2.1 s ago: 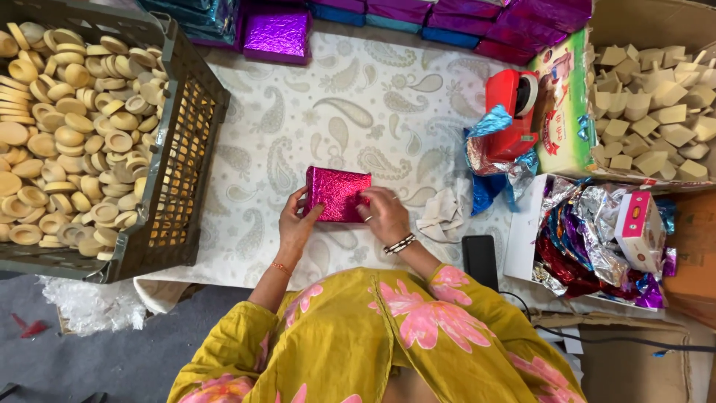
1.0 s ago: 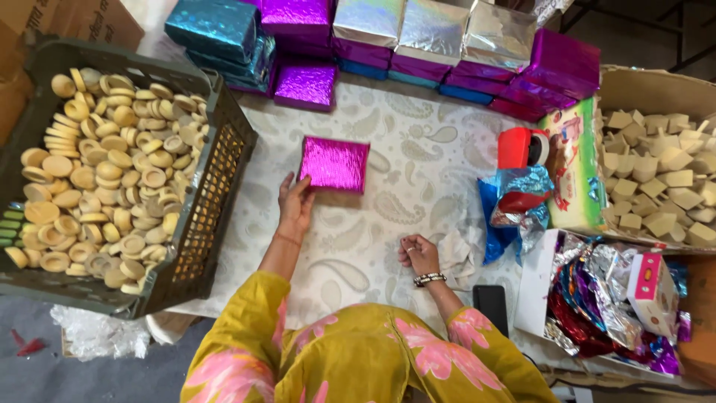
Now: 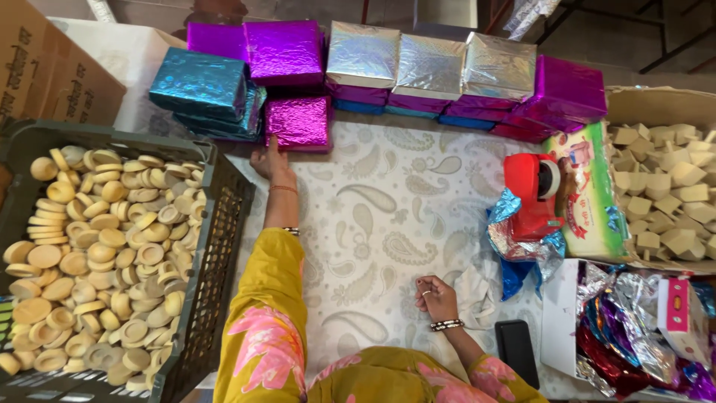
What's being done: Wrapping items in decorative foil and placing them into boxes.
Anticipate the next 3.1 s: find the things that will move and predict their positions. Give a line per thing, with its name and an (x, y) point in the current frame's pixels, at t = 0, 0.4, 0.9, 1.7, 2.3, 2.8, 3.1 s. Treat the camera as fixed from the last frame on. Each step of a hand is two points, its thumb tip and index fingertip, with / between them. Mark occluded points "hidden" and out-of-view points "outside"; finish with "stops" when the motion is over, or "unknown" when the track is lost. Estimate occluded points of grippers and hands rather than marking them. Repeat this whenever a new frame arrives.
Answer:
left hand: (274, 138)/(255, 148) (313, 197)/(310, 191) (364, 290)/(362, 272) (353, 296)/(350, 280) (355, 289)/(353, 275) stops
right hand: (419, 281)/(416, 283) (419, 282)/(417, 281) (431, 279)/(426, 277) (429, 339)/(433, 301) (430, 330)/(431, 295) (432, 327)/(433, 297) (546, 326)/(554, 305)

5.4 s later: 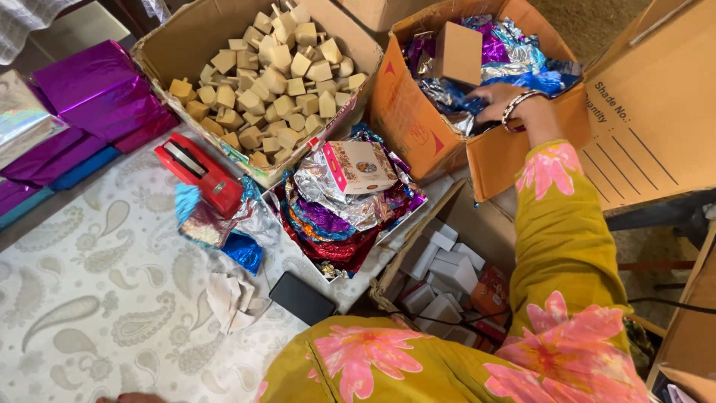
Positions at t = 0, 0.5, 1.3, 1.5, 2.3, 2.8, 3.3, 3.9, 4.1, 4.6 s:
stack of colored foil sheets: (450, 103) (434, 101) (442, 89) (441, 88) (448, 84) (447, 84) (443, 86) (444, 88) (440, 89) (436, 89)
small brown cardboard box: (459, 54) (459, 54) (459, 54) (459, 54) (454, 35) (457, 30) (472, 46) (477, 42) (474, 51) (479, 59)
right hand: (480, 118)/(469, 96) (455, 124)/(445, 103) (473, 87)/(473, 75) (472, 84)/(472, 74) (480, 50)/(468, 47) (482, 50)/(478, 32) (454, 93)/(450, 78) (470, 71)/(447, 36) (459, 87)/(438, 69) (451, 92)/(441, 74)

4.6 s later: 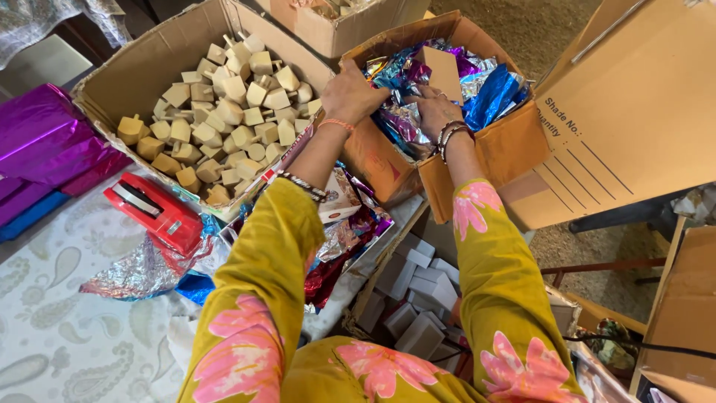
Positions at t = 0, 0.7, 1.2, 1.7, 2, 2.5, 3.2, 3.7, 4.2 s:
stack of colored foil sheets: (399, 118) (392, 111) (398, 111) (384, 103) (375, 112) (361, 124) (309, 175) (194, 291) (209, 318)
left hand: (380, 91)/(348, 73) (360, 79)/(348, 58) (370, 79)/(358, 52) (353, 66)/(345, 38) (342, 74)/(337, 48) (321, 93)/(321, 72) (220, 174)/(222, 133) (73, 304)/(71, 250) (94, 334)/(88, 282)
right hand: (416, 117)/(405, 101) (427, 118)/(422, 109) (425, 113)/(420, 87) (419, 116)/(414, 101) (423, 120)/(416, 111) (415, 125)/(401, 106) (421, 125)/(414, 117) (421, 144)/(409, 128) (359, 161)/(360, 119)

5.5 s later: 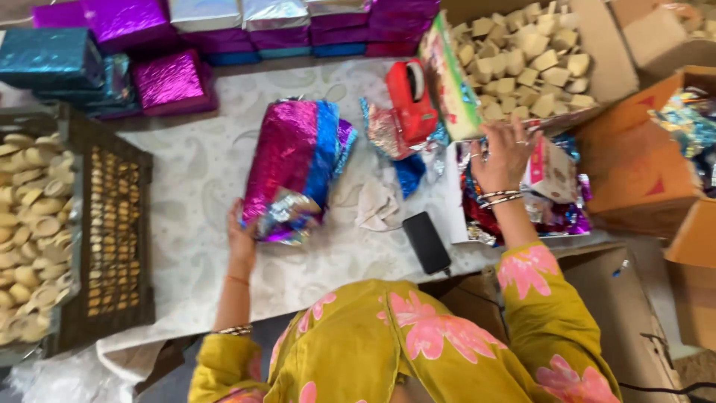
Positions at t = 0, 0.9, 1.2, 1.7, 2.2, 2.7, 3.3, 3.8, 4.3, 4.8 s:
stack of colored foil sheets: (294, 168) (323, 182) (325, 180) (325, 182) (318, 185) (319, 184) (313, 178) stops
light blue and silver foil sheet: (389, 132) (389, 132) (389, 132) (389, 132) (389, 132) (428, 112) (429, 104) (423, 105) (420, 104) (393, 129)
dark blue foil sheet: (409, 174) (409, 174) (409, 174) (409, 174) (409, 174) (409, 174) (409, 174) (409, 174) (422, 151) (387, 170)
red tape dispenser: (411, 101) (411, 101) (411, 101) (411, 101) (411, 101) (411, 101) (411, 101) (411, 101) (422, 75) (425, 82)
left hand: (252, 216)/(238, 198) (311, 227)/(311, 220) (312, 226)/(313, 223) (309, 226)/(308, 222) (306, 225)/(305, 222) (305, 198)/(285, 175) (373, 163)/(372, 151) (419, 125)/(417, 142) (409, 134)/(406, 142) (375, 148)/(372, 161)
right hand: (473, 144)/(480, 129) (361, 201)/(361, 197) (358, 204)/(359, 200) (395, 183)/(400, 173) (412, 156)/(416, 127) (427, 150)/(426, 138) (431, 134)/(432, 133) (422, 135)/(424, 133) (428, 114)/(456, 93) (426, 113)/(449, 99)

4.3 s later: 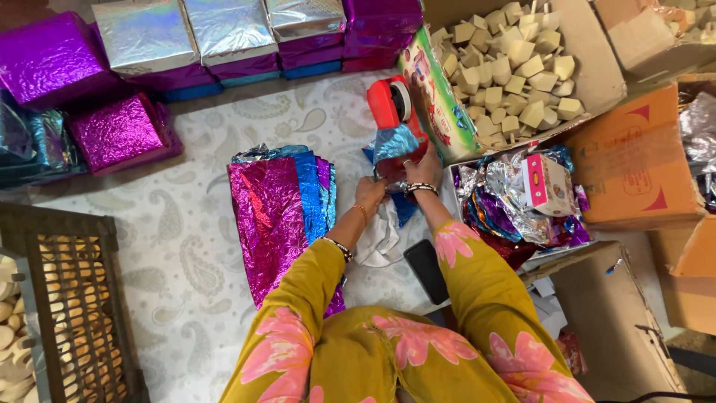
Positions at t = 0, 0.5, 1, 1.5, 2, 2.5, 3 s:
light blue and silver foil sheet: (396, 154) (369, 185) (343, 260) (330, 280) (347, 261) (372, 222) (388, 210)
dark blue foil sheet: (401, 204) (365, 232) (321, 225) (324, 246) (310, 246) (303, 271) (302, 247)
left hand: (385, 179)/(382, 187) (350, 201)/(348, 214) (297, 249)/(305, 242) (282, 260)/(298, 257) (293, 287)/(300, 265) (289, 276)/(296, 261) (278, 272)/(273, 252)
right hand: (404, 158)/(432, 137) (402, 160)/(425, 145) (394, 197)/(389, 185) (356, 261)/(350, 243) (370, 238)/(372, 238) (397, 228)/(401, 227) (391, 229)/(397, 243)

